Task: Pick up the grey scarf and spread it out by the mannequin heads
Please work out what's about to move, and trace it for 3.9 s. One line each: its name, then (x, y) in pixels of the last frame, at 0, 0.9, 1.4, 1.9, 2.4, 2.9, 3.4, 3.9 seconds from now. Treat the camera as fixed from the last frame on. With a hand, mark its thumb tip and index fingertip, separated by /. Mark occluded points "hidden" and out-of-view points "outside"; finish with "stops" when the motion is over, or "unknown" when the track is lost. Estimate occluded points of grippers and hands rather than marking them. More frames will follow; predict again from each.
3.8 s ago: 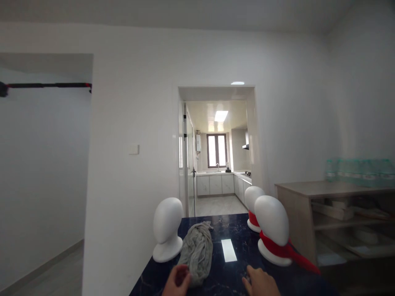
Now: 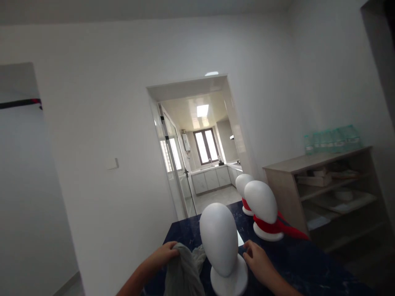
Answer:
grey scarf: (184, 271) (177, 268) (174, 253) (125, 285) (133, 249) (100, 250) (143, 236) (183, 198)
left hand: (180, 255)/(183, 254) (189, 251)/(190, 262) (176, 277)/(182, 271) (150, 208)/(167, 210) (116, 155)/(126, 143) (112, 152)/(104, 165) (157, 140)/(165, 133) (158, 135)/(157, 116)
right hand: (246, 254)/(243, 251) (186, 290)/(182, 256) (193, 244)/(195, 249) (188, 285)/(193, 286) (206, 199)/(214, 210) (220, 155)/(219, 161) (189, 250)/(173, 237) (234, 237)/(208, 240)

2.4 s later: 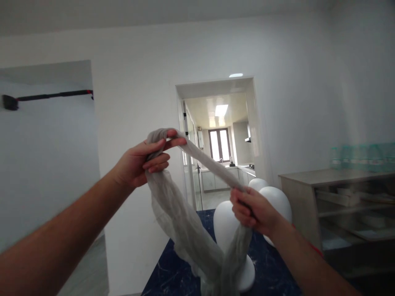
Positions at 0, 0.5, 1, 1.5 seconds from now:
grey scarf: (179, 218) (155, 214) (187, 210) (218, 187)
left hand: (166, 144)/(174, 136) (159, 142)/(155, 151) (197, 136)/(204, 131) (201, 132)/(201, 116)
right hand: (232, 192)/(237, 204) (249, 156)/(247, 161) (216, 231)/(200, 219) (254, 230)/(229, 228)

